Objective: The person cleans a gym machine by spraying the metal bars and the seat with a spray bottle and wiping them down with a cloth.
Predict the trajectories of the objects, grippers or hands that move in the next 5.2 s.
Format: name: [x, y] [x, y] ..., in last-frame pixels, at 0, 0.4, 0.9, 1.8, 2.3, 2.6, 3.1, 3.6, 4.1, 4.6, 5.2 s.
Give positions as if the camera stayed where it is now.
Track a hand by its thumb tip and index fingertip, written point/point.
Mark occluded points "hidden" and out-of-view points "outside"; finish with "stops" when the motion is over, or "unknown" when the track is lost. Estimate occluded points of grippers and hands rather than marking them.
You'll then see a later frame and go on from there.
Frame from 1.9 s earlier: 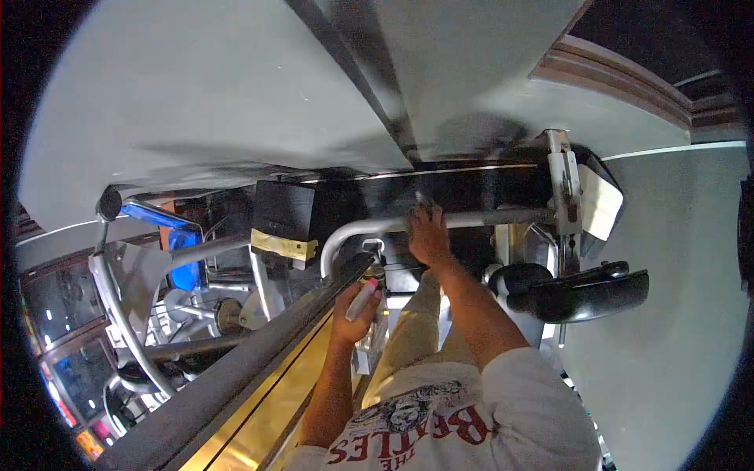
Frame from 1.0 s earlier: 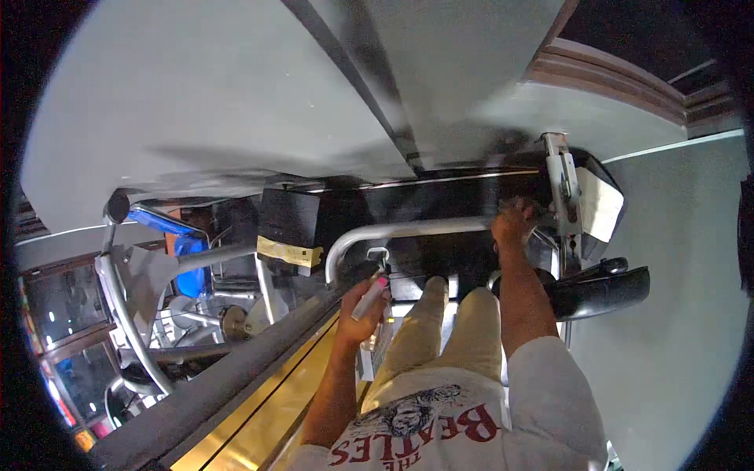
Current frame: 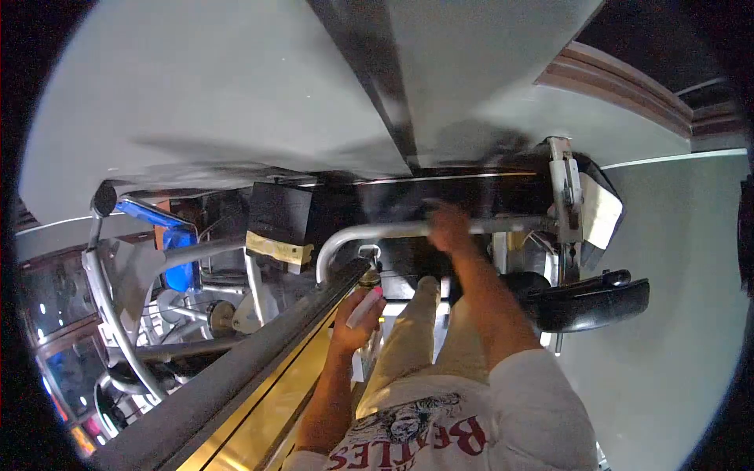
clear spray bottle with pink nozzle: [364, 311] [354, 313] [357, 316] [360, 318] [351, 310] [358, 307] [341, 315] [338, 316] [333, 308] [327, 319] [329, 329]
grey cleaning cloth: [438, 210] [452, 209] [514, 211] [472, 209] [529, 209] [400, 211] [521, 209] [454, 209] [379, 210] [518, 209] [346, 208]
left hand: [383, 302]/[380, 305] [371, 304]/[367, 308] [374, 306]/[370, 311] [377, 310]/[375, 311] [364, 301]/[363, 302] [375, 296]/[372, 301] [355, 303]/[354, 306] [352, 304]/[350, 306] [346, 293]/[344, 297] [338, 307]/[337, 308] [337, 317]/[337, 320]
right hand: [435, 228]/[438, 220] [439, 222]/[446, 218] [494, 213]/[501, 208] [451, 217]/[457, 214] [501, 212]/[508, 208] [393, 226]/[395, 223] [498, 218]/[507, 208] [444, 221]/[447, 217] [376, 232]/[377, 228] [491, 216]/[499, 208] [343, 231]/[344, 228]

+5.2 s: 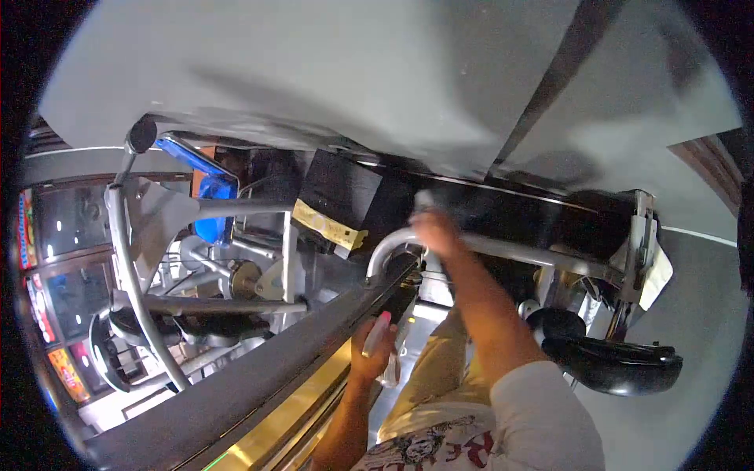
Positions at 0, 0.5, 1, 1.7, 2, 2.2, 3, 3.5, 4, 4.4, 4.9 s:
clear spray bottle with pink nozzle: [379, 339] [373, 322] [370, 344] [364, 333] [367, 335] [368, 340] [385, 372] [386, 368] [390, 370] [400, 367] [402, 365]
grey cleaning cloth: [423, 206] [491, 229] [377, 224] [371, 245] [501, 231] [539, 239] [483, 259] [393, 256] [397, 261] [417, 247] [493, 261]
left hand: [393, 328]/[391, 331] [389, 307]/[384, 312] [383, 334]/[381, 335] [377, 321]/[375, 320] [379, 323]/[374, 325] [381, 328]/[376, 330] [396, 360]/[393, 358] [394, 360]/[390, 354] [398, 366]/[396, 354] [409, 360]/[407, 353] [413, 355]/[410, 351]
right hand: [414, 230]/[415, 226] [476, 236]/[479, 236] [368, 240]/[376, 238] [366, 263]/[369, 258] [490, 232]/[495, 233] [529, 233]/[535, 235] [498, 253]/[490, 241] [385, 262]/[391, 254] [384, 266]/[390, 252] [420, 255]/[425, 248] [495, 253]/[495, 245]

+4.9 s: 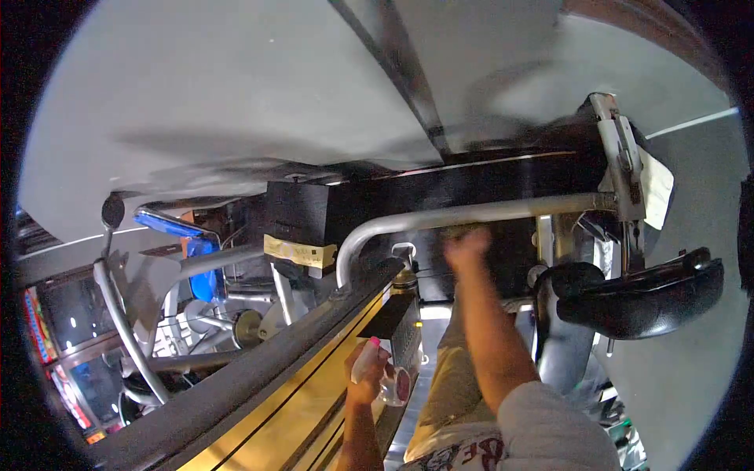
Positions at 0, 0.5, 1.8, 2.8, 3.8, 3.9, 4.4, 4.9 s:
clear spray bottle with pink nozzle: [375, 369] [397, 358] [430, 354] [440, 353] [434, 343] [435, 341] [459, 372] [563, 460]
grey cleaning cloth: [463, 232] [517, 231] [478, 227] [442, 232] [580, 236] [554, 223] [578, 298] [632, 448]
left hand: [382, 355]/[382, 352] [413, 341]/[410, 342] [445, 338]/[439, 344] [457, 343]/[453, 344] [456, 328]/[449, 330] [455, 328]/[449, 325] [485, 351]/[477, 351] [586, 447]/[585, 438]
right hand: [461, 223]/[461, 215] [529, 226]/[523, 213] [490, 212]/[487, 210] [427, 237]/[452, 224] [573, 202]/[575, 203] [552, 207]/[556, 208] [599, 292]/[578, 269] [662, 429]/[652, 430]

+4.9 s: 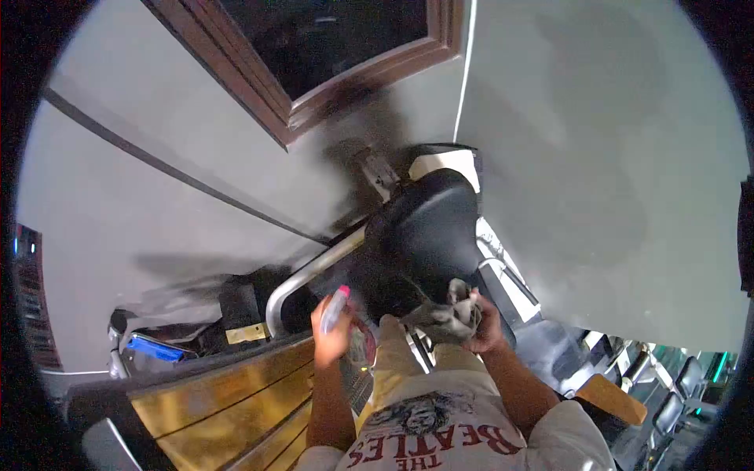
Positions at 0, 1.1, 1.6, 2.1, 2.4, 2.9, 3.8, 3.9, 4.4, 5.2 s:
clear spray bottle with pink nozzle: [342, 320] [350, 356] [335, 371] [375, 303] [323, 347] [343, 322] [323, 345] [323, 352] [330, 317] [297, 385]
grey cleaning cloth: [448, 313] [381, 203] [464, 166] [410, 203] [470, 167] [381, 215] [458, 164] [457, 165] [441, 175] [418, 168]
left hand: [348, 306]/[348, 304] [356, 328]/[355, 336] [336, 347]/[336, 353] [384, 281]/[380, 280] [323, 323]/[323, 323] [346, 299]/[344, 302] [322, 322]/[322, 324] [319, 329]/[320, 330] [334, 296]/[332, 298] [286, 366]/[288, 364]
right hand: [480, 288]/[451, 291] [367, 243]/[365, 231] [454, 174]/[461, 162] [399, 242]/[389, 223] [451, 175]/[460, 168] [383, 241]/[379, 216] [442, 170]/[455, 163] [445, 167]/[455, 162] [430, 183]/[440, 169] [407, 184]/[418, 171]

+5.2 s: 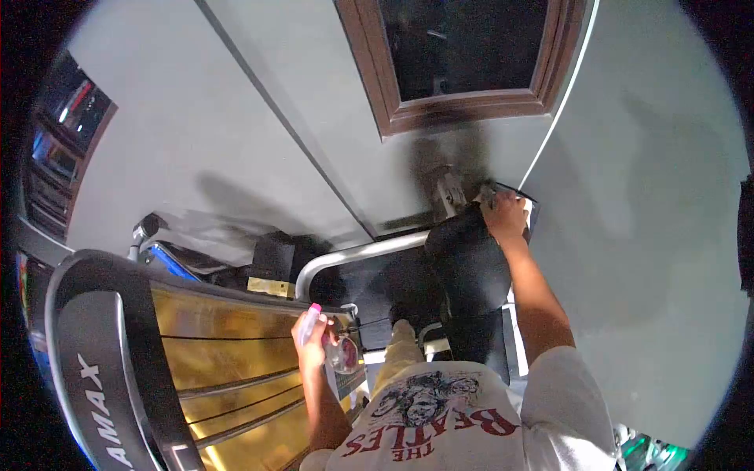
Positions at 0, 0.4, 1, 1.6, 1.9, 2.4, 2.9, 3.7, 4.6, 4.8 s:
clear spray bottle with pink nozzle: [325, 337] [335, 330] [357, 318] [341, 326] [347, 317] [383, 301] [371, 314] [359, 341] [353, 336] [348, 342]
grey cleaning cloth: [492, 197] [464, 226] [468, 221] [451, 214] [426, 244] [456, 333] [423, 225] [449, 310] [424, 258] [441, 297]
left hand: [324, 316]/[325, 316] [339, 310]/[339, 313] [363, 303]/[361, 304] [346, 311]/[345, 309] [357, 304]/[353, 306] [396, 296]/[393, 301] [380, 306]/[381, 310] [368, 337]/[368, 336] [363, 330]/[363, 332] [357, 336]/[357, 339]
right hand: [480, 206]/[492, 199] [442, 230]/[449, 218] [434, 240]/[439, 233] [422, 238]/[423, 234] [421, 279]/[423, 274] [445, 329]/[458, 330] [412, 265]/[410, 254] [451, 325]/[456, 321] [430, 297]/[431, 289] [440, 317]/[440, 311]

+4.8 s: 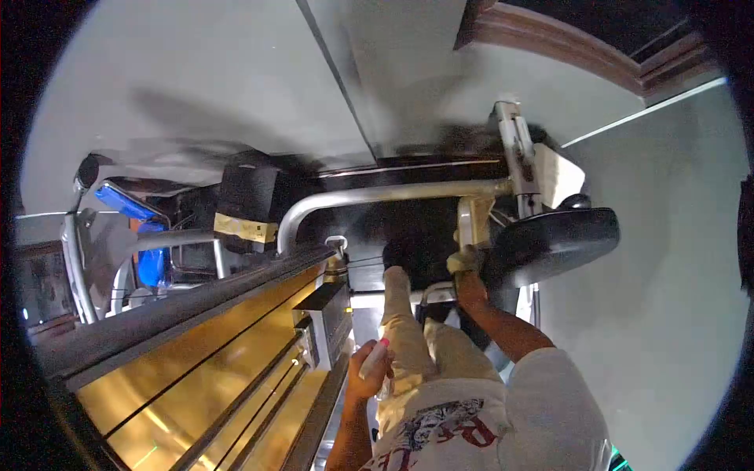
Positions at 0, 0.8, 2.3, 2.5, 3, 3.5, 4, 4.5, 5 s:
clear spray bottle with pink nozzle: [375, 360] hidden [630, 336] [637, 312] [609, 282] [596, 270] [592, 267] [578, 267] [576, 267]
grey cleaning cloth: [464, 260] [572, 229] [590, 322] [595, 329] [650, 278] [617, 233] [646, 220] [579, 232] [629, 229]
left hand: [388, 353]/[387, 355] [428, 380]/[421, 377] [641, 318]/[636, 316] [650, 296]/[640, 293] [627, 268]/[615, 254] [612, 256]/[604, 244] [609, 252]/[599, 232] [595, 241]/[582, 236] [593, 235]/[581, 234]
right hand: [460, 285]/[460, 276] [569, 259]/[568, 238] [600, 325]/[597, 312] [603, 332]/[598, 319] [646, 284]/[651, 273] [615, 237]/[612, 235] [644, 233]/[639, 220] [577, 236]/[574, 232] [631, 235]/[621, 229]

